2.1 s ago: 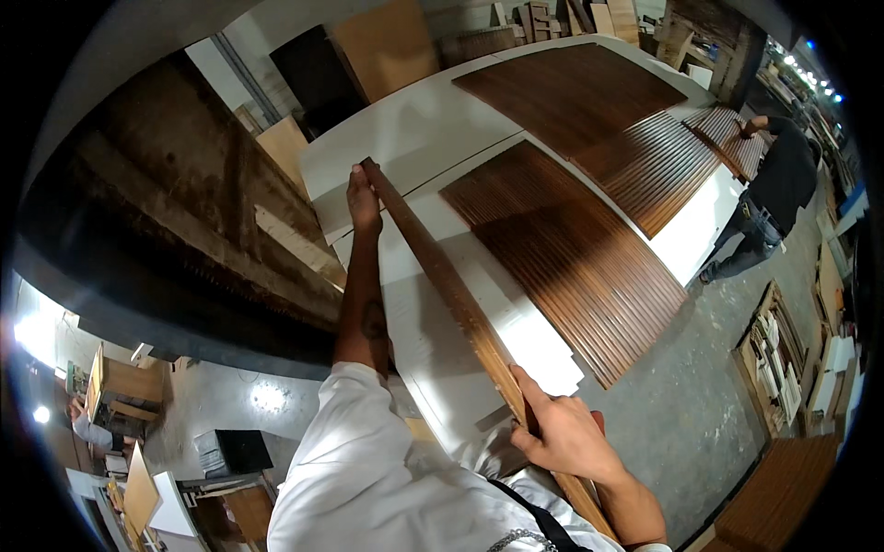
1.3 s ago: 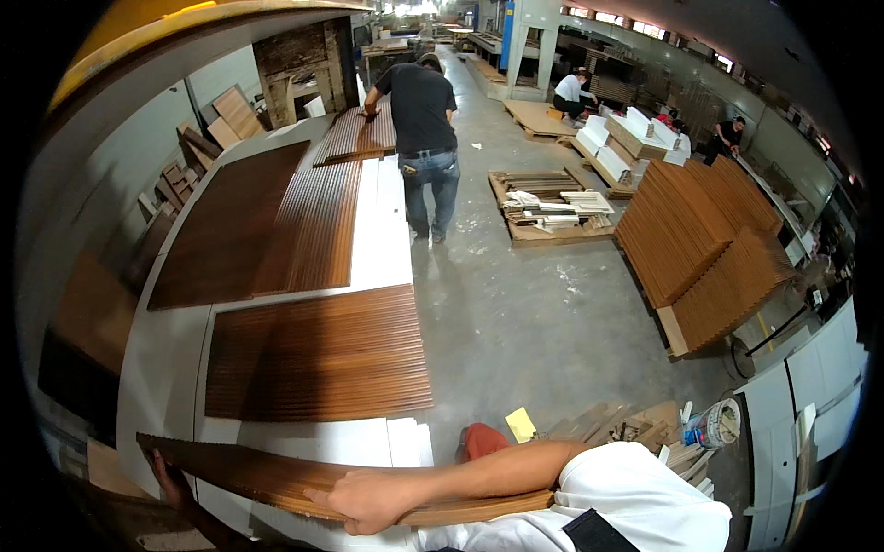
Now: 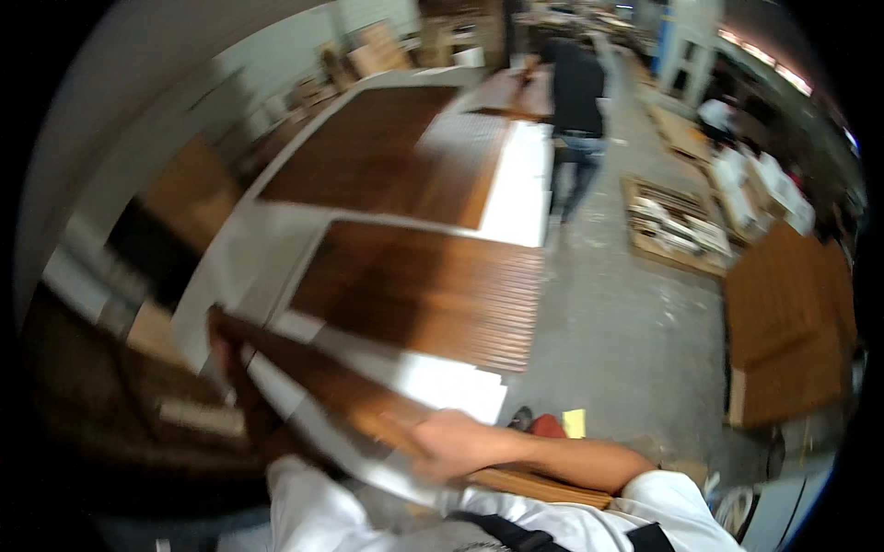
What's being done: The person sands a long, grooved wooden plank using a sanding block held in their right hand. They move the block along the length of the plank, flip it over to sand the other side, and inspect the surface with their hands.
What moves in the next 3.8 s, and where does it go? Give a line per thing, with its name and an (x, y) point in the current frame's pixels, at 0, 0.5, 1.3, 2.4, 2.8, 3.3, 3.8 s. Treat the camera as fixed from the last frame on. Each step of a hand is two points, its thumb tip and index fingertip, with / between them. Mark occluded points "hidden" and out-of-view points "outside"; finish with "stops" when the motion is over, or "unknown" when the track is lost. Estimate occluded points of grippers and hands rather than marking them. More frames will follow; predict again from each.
long grooved brown wooden plank: (362, 403) (352, 400) (357, 394) (358, 386) (364, 382) (369, 387) (367, 390)
left hand: (209, 318)/(216, 309) (213, 296)/(224, 296) (222, 303)/(215, 294) (213, 277)/(222, 282) (225, 274)/(230, 273) (213, 279)/(227, 277) (214, 281)/(224, 277)
right hand: (423, 463)/(394, 408) (427, 459)/(398, 406) (427, 455)/(400, 404) (426, 444)/(396, 389) stops

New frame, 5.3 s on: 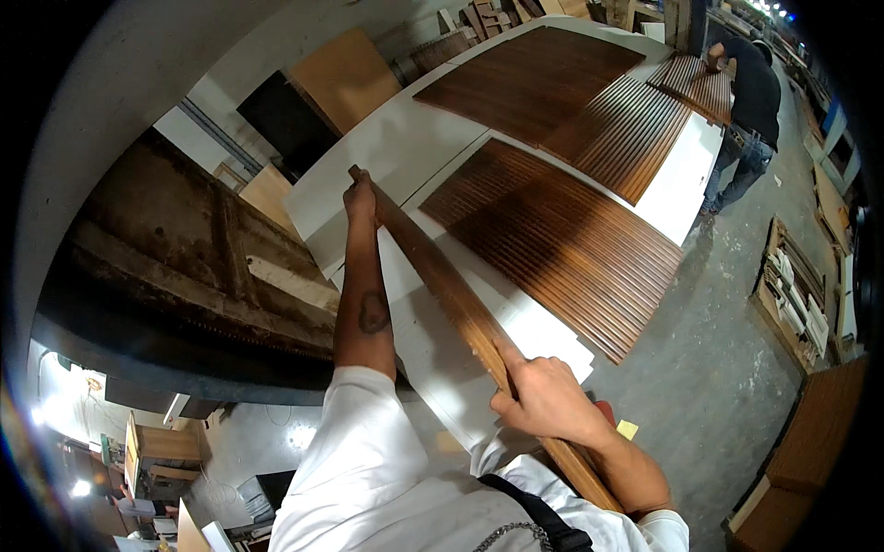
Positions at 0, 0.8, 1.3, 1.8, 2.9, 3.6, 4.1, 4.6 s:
left hand: (366, 171)/(371, 180) (367, 171)/(378, 188) (417, 242)/(411, 228) (389, 196)/(401, 203) (385, 201)/(394, 201) (423, 235)/(419, 225) (439, 256)/(436, 244) (432, 230)/(436, 235)
right hand: (506, 396)/(511, 341) (505, 392)/(511, 338) (506, 388)/(512, 333) (509, 389)/(513, 337) (499, 390)/(507, 337) (501, 388)/(508, 335) (505, 375)/(511, 324) (505, 376)/(511, 324)

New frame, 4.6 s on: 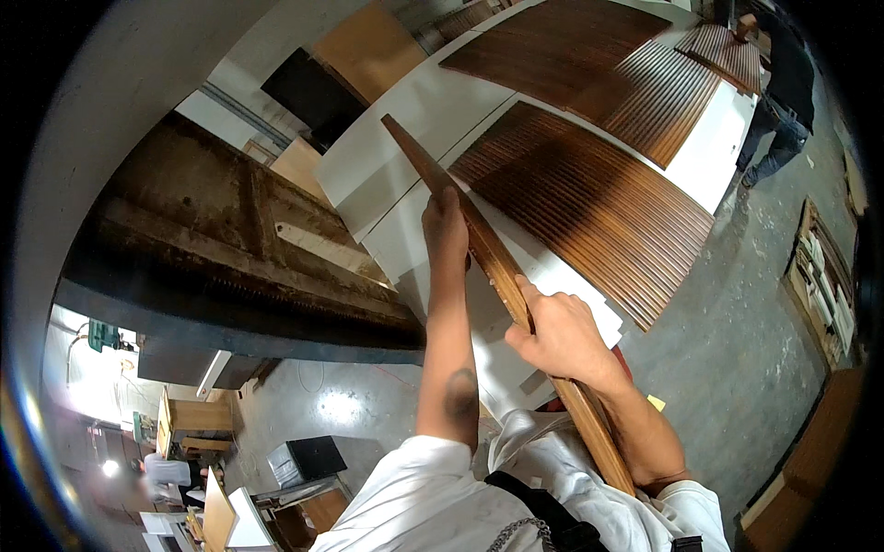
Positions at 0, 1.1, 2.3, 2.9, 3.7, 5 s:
long grooved brown wooden plank: (497, 266) (491, 269) (480, 272) (491, 269) stops
left hand: (448, 184)/(454, 191) (421, 169)/(439, 196) (413, 178)/(416, 182) (426, 180)/(415, 179) (442, 228)/(418, 205) (460, 219)/(436, 203)
right hand: (521, 329)/(529, 278) (503, 331)/(514, 282) (495, 331)/(507, 282) (500, 334)/(511, 286) (508, 331)/(517, 281) (499, 330)/(509, 285)

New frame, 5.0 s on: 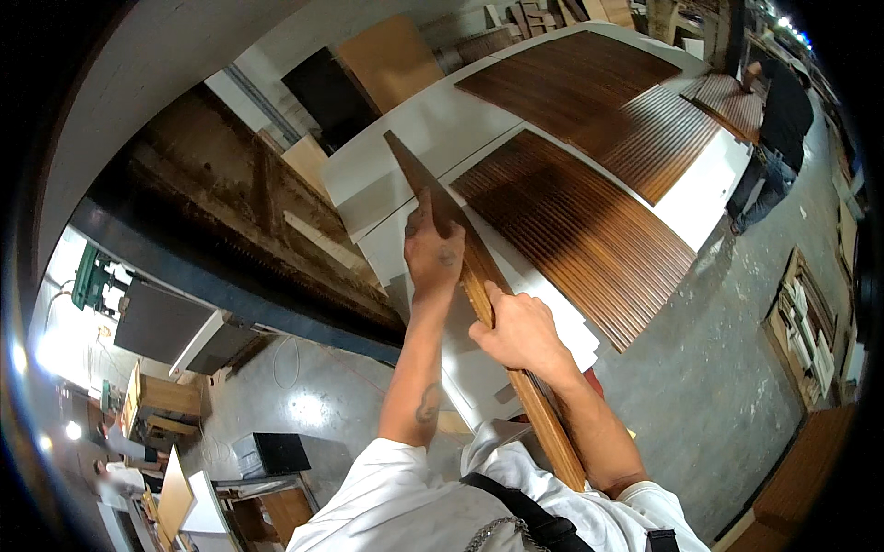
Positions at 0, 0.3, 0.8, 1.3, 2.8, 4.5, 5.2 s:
long grooved brown wooden plank: (481, 276) (494, 279) (500, 288) (508, 283) (495, 260) stops
left hand: (458, 225)/(438, 209) (478, 232)/(473, 228) (488, 208)/(479, 191) (491, 203)/(477, 186) (464, 200)/(422, 177) (428, 187)/(438, 181) (439, 203)/(451, 197)
right hand: (483, 327)/(496, 289) (498, 322)/(495, 290) (522, 302)/(517, 273) (524, 295)/(527, 267) (506, 319)/(516, 280) (505, 313)/(516, 276) (509, 312)/(515, 277)

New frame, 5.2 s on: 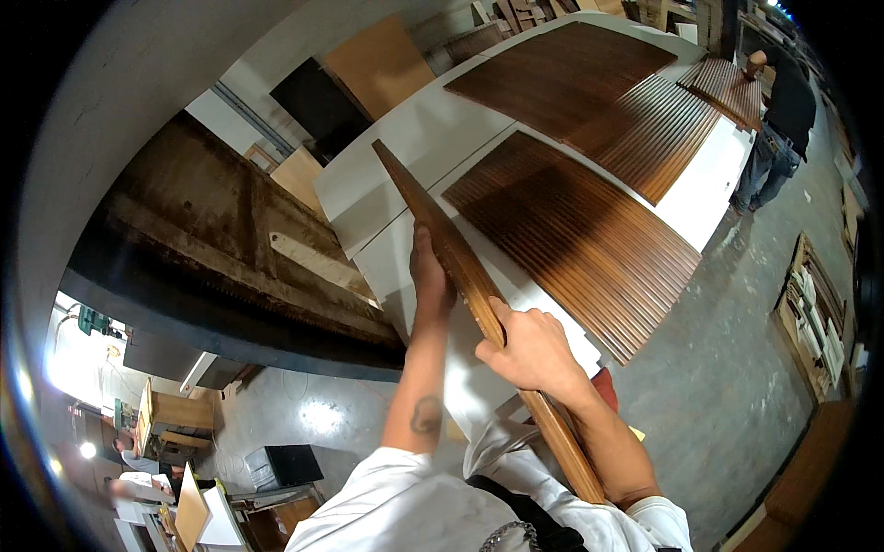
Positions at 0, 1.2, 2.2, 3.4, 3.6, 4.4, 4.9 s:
long grooved brown wooden plank: (474, 283) (477, 297) (479, 292) (471, 289) (461, 289) (456, 296) (454, 302)
left hand: (419, 227)/(433, 218) (433, 245)/(446, 236) (446, 230)/(465, 226) (411, 244)/(424, 235) (419, 258)/(432, 251) (424, 266)/(431, 251) (424, 271)/(430, 254)
right hand: (491, 346)/(499, 306) (488, 349)/(495, 301) (453, 343)/(467, 339) (452, 344)/(467, 334) (455, 345)/(473, 312) stops

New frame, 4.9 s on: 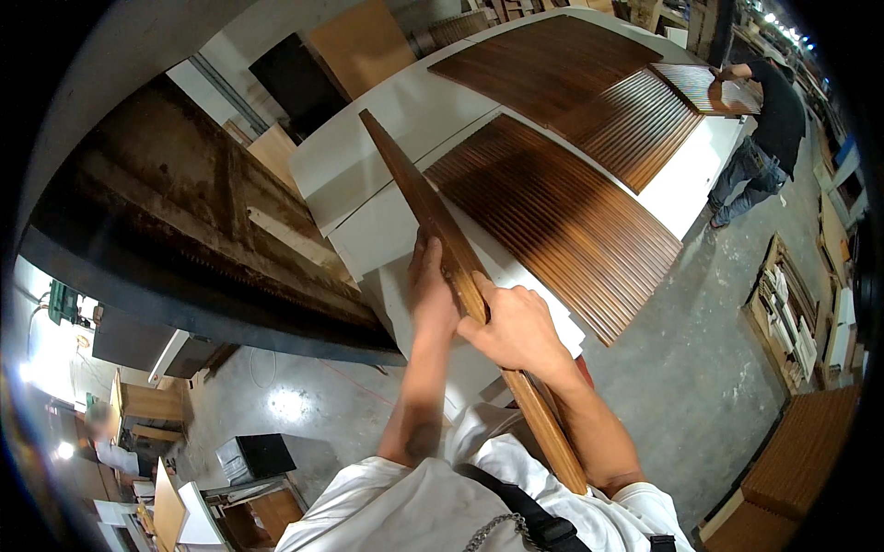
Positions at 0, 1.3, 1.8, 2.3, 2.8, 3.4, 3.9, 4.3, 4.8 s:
long grooved brown wooden plank: (463, 272) (470, 273) (476, 281) stops
left hand: (430, 238)/(433, 223) (472, 275)/(447, 240) (442, 230)/(440, 214) (445, 235)/(444, 224) (457, 269)/(442, 233) (444, 246)/(434, 226) (434, 240)/(432, 225) (434, 194)/(430, 187) (426, 196)/(421, 186)
right hand: (470, 319)/(480, 278) (491, 337)/(497, 275) (488, 335)/(491, 272) stops

